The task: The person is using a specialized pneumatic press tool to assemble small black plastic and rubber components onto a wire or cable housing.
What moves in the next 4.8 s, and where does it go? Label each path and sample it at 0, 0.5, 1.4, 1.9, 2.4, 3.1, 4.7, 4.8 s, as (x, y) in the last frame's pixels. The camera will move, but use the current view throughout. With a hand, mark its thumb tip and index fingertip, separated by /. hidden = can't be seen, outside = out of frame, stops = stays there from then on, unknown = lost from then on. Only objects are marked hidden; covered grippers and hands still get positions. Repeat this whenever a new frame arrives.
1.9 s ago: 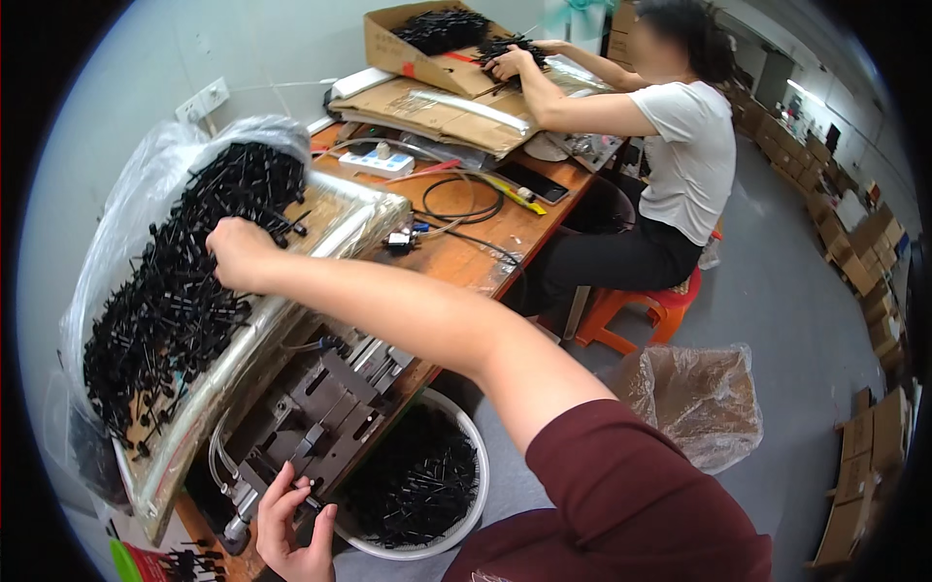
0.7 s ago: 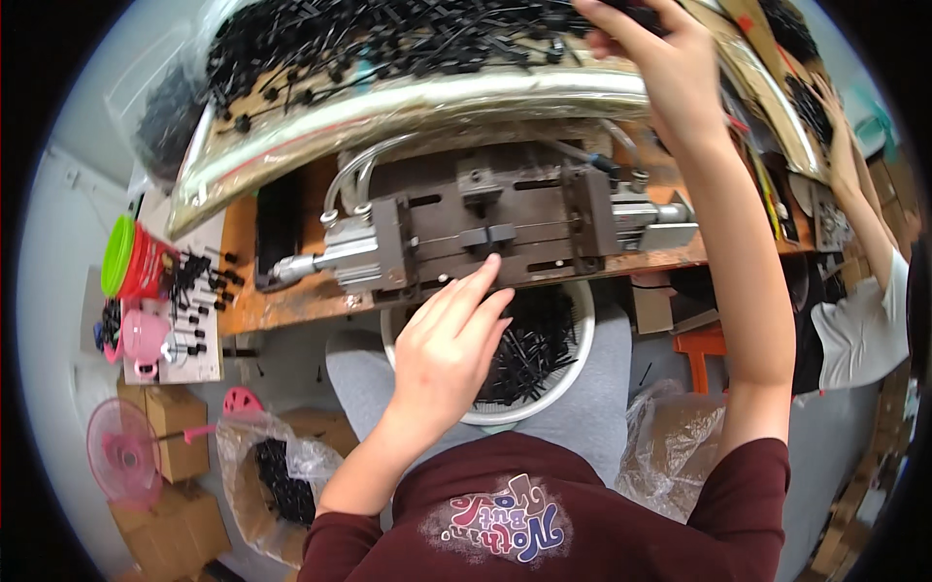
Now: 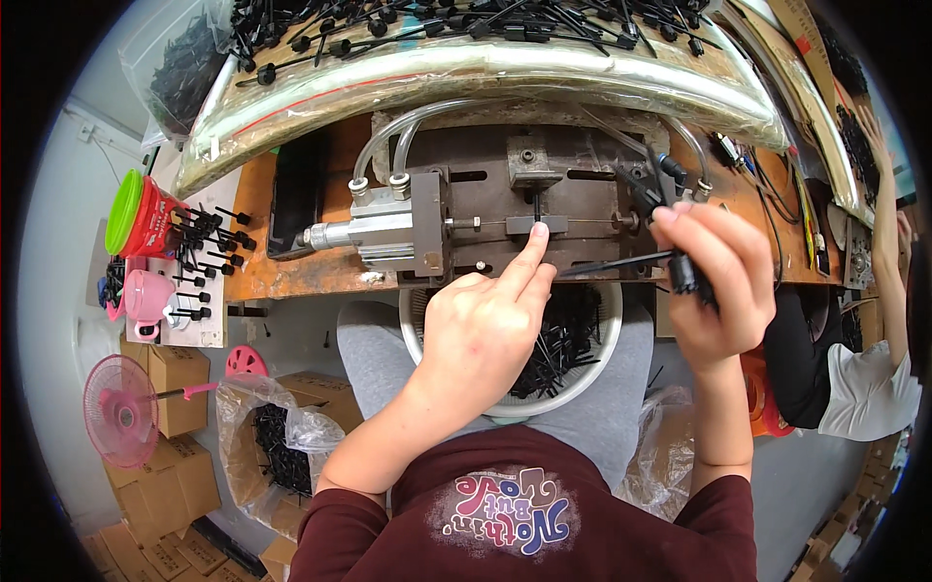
bunch of black plastic wands: (676, 247) (601, 309) (654, 303) (643, 320) (665, 296) (654, 297) (622, 335) (622, 336)
black plastic wand with cap: hidden (576, 354) (536, 217) (537, 247) hidden hidden hidden hidden
black plastic wand with cap: hidden hidden hidden (578, 333) (518, 235) (537, 215) hidden hidden
left hand: (533, 302)/(537, 277) (578, 372)/(574, 327) (533, 305)/(539, 277) (566, 358)/(567, 300) (529, 306)/(538, 273) (544, 299)/(542, 272) (523, 300)/(536, 276) (522, 301)/(535, 276)
right hand: (681, 247)/(670, 208) (602, 318)/(602, 278) (658, 296)/(654, 276) (619, 313)/(615, 283) (671, 292)/(663, 250) (665, 303)/(655, 256) (636, 324)/(612, 321) (636, 325)/(612, 321)

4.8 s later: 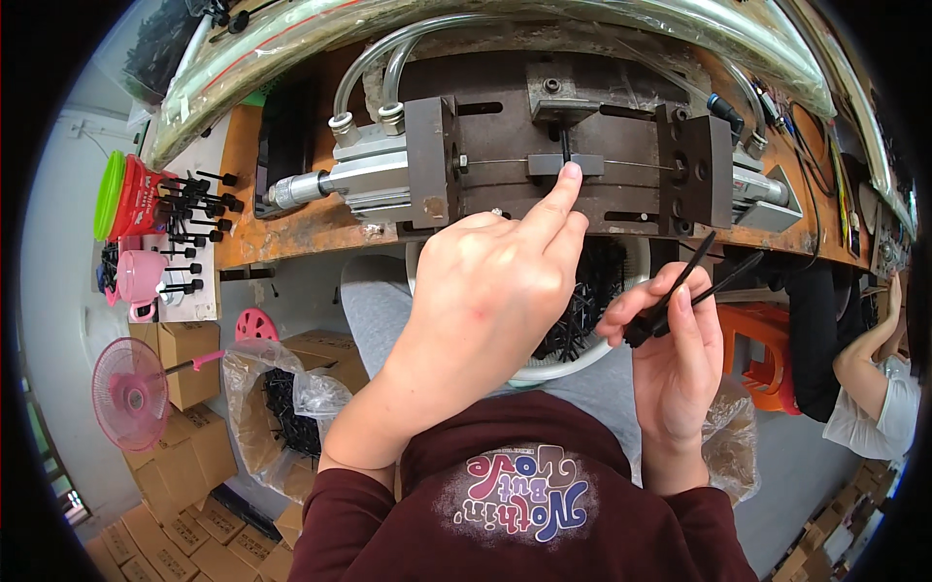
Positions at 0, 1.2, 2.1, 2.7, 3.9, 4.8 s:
left hand: (547, 256)/(564, 227) (567, 257)/(569, 225) (561, 265)/(571, 235) (559, 253)/(569, 225) (555, 363)/(561, 344) (593, 372)/(616, 323)
right hand: (684, 295)/(656, 288) (702, 302)/(657, 306) outside outside outside unknown

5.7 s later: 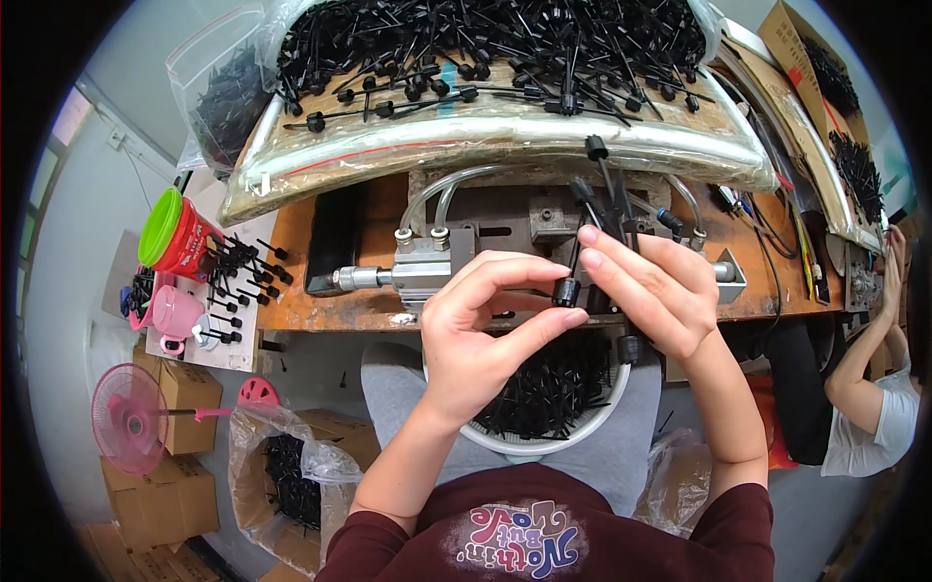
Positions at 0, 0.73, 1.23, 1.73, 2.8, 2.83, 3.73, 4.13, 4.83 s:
bunch of black plastic wands: (617, 226) (733, 272) (678, 315) (701, 307) (705, 323) (707, 324) (628, 380) (672, 367) (644, 380)
black plastic wand with cap: (571, 272) (554, 265) (555, 288) hidden hidden hidden hidden hidden hidden
black plastic wand with cap: hidden hidden (603, 359) (556, 274) hidden hidden hidden hidden hidden
black plastic wand with cap: hidden hidden hidden hidden (579, 369) (572, 348) (555, 293) hidden hidden
black plastic wand with cap: hidden hidden hidden hidden hidden hidden (604, 380) (553, 286) (555, 292)
left hand: (566, 319)/(556, 268) (557, 341)/(561, 318) (578, 397)/(590, 352) (554, 355)/(556, 332) (577, 422)/(574, 383) (573, 412)/(569, 374) (602, 404)/(605, 364) (548, 357)/(558, 335) (584, 402)/(597, 352)
right hand: (606, 278)/(597, 248) (760, 268)/(749, 231) (699, 299)/(685, 269) (721, 296)/(709, 291) (698, 314)/(696, 308) (703, 313)/(703, 305) (615, 373)/(617, 337) (636, 337)/(660, 328) (622, 351)/(640, 332)

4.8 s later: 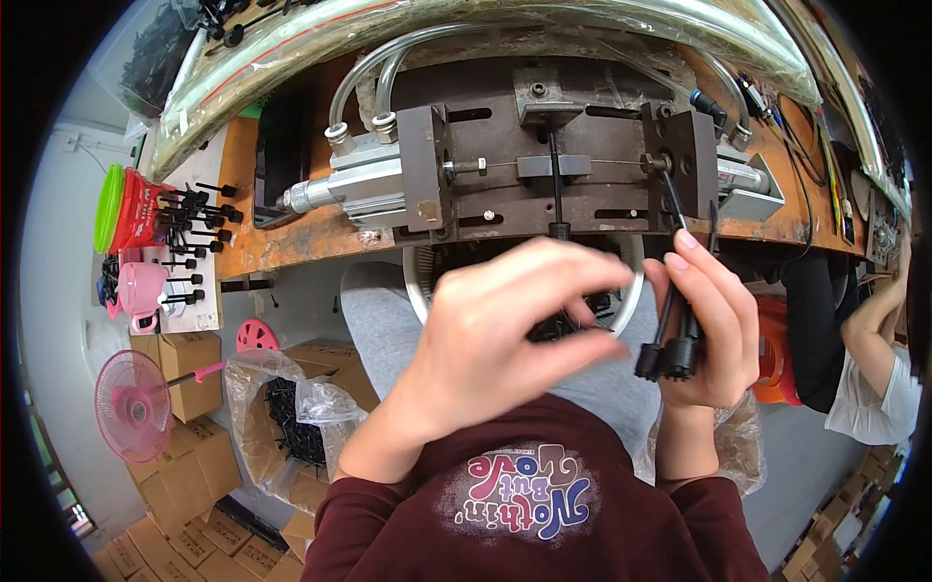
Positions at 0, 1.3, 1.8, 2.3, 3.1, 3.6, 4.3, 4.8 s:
bunch of black plastic wands: (680, 317) (704, 307) (733, 284) (716, 284) (721, 297) (678, 247) hidden hidden
black plastic wand with cap: hidden hidden (560, 188) (554, 155) hidden hidden hidden hidden
black plastic wand with cap: hidden hidden hidden hidden (554, 157) (556, 189) hidden hidden
black plastic wand with cap: hidden hidden hidden hidden hidden (636, 330) (555, 155) (546, 175)
black plastic wand with cap: hidden hidden hidden hidden hidden hidden (713, 259) (595, 184)
left hand: (599, 339)/(618, 274) (572, 275)/(577, 226) (568, 283)/(572, 246) (565, 260)/(565, 222) (559, 257)/(560, 226) (624, 370)/(640, 310) (560, 256)/(558, 228) (558, 275)/(560, 238)
right hand: (649, 272)/(679, 251) (678, 268)/(706, 267) (704, 260)/(744, 256) (683, 274)/(713, 268) (684, 274)/(718, 266) (632, 279)/(654, 274) (653, 296)/(715, 270) (594, 267)/(606, 238)

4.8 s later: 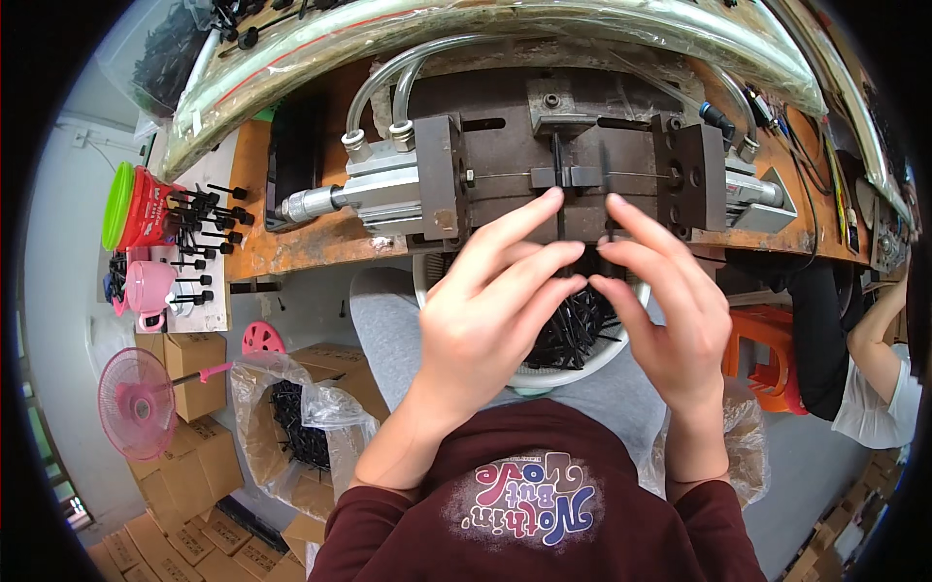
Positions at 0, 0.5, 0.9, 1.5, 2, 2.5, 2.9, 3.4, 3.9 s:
black plastic wand with cap: (559, 186) (532, 285) (559, 353) (555, 414) hidden hidden hidden hidden hidden
black plastic wand with cap: (607, 196) (568, 167) (570, 226) hidden hidden hidden hidden hidden hidden
left hand: (569, 285)/(572, 249) (536, 383)/(525, 335) (541, 433)/(535, 402) (536, 481)/(537, 462) unknown
right hand: (605, 278)/(616, 250) (579, 264)/(582, 242) (565, 362)/(549, 339) (562, 424)/(539, 418) (581, 338)/(576, 320) (600, 313)/(593, 300) outside outside outside

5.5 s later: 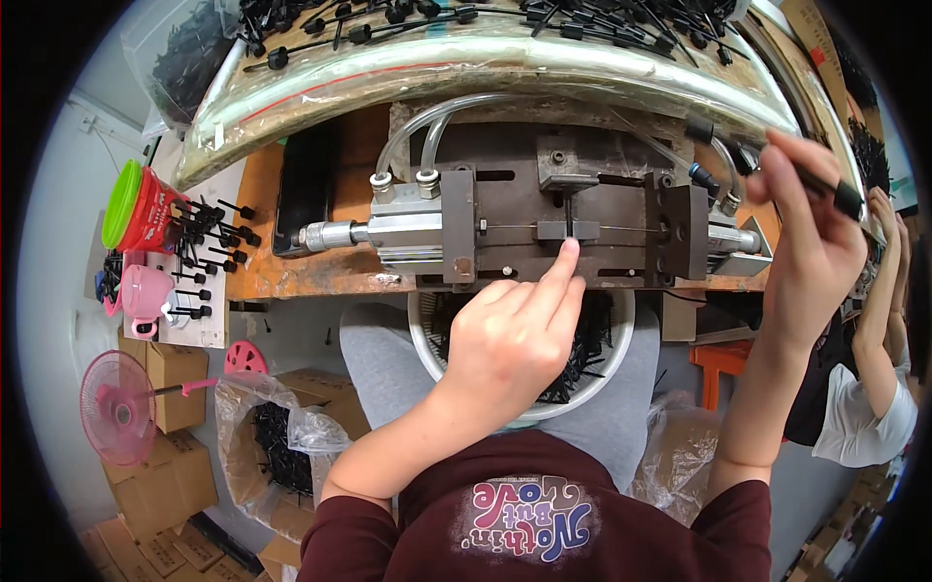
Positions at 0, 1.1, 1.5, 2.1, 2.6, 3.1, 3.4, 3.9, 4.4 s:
black plastic wand with cap: hidden (742, 264) (670, 277) (565, 234) (569, 248) hidden hidden hidden hidden
black plastic wand with cap: hidden hidden hidden hidden outside (572, 245) (558, 220) (565, 211) hidden
bunch of black plastic wands: hidden hidden hidden hidden hidden (604, 9) (636, 28) (701, 12) (652, 241)
left hand: (561, 311)/(567, 287) (567, 315)/(572, 289) (569, 314)/(573, 284) (549, 10)/outside outside (567, 322)/(576, 288) (562, 318)/(566, 290) (566, 309)/(567, 285) (598, 335)/(620, 283)
right hand: (773, 157)/(772, 127) (779, 303)/(737, 210) (640, 346)/(679, 300) (567, 308)/(577, 291) (613, 143)/(626, 108) (612, 48)/(624, 24) (643, 36)/(641, 13) outside/(695, 9) (625, 250)/(606, 259)

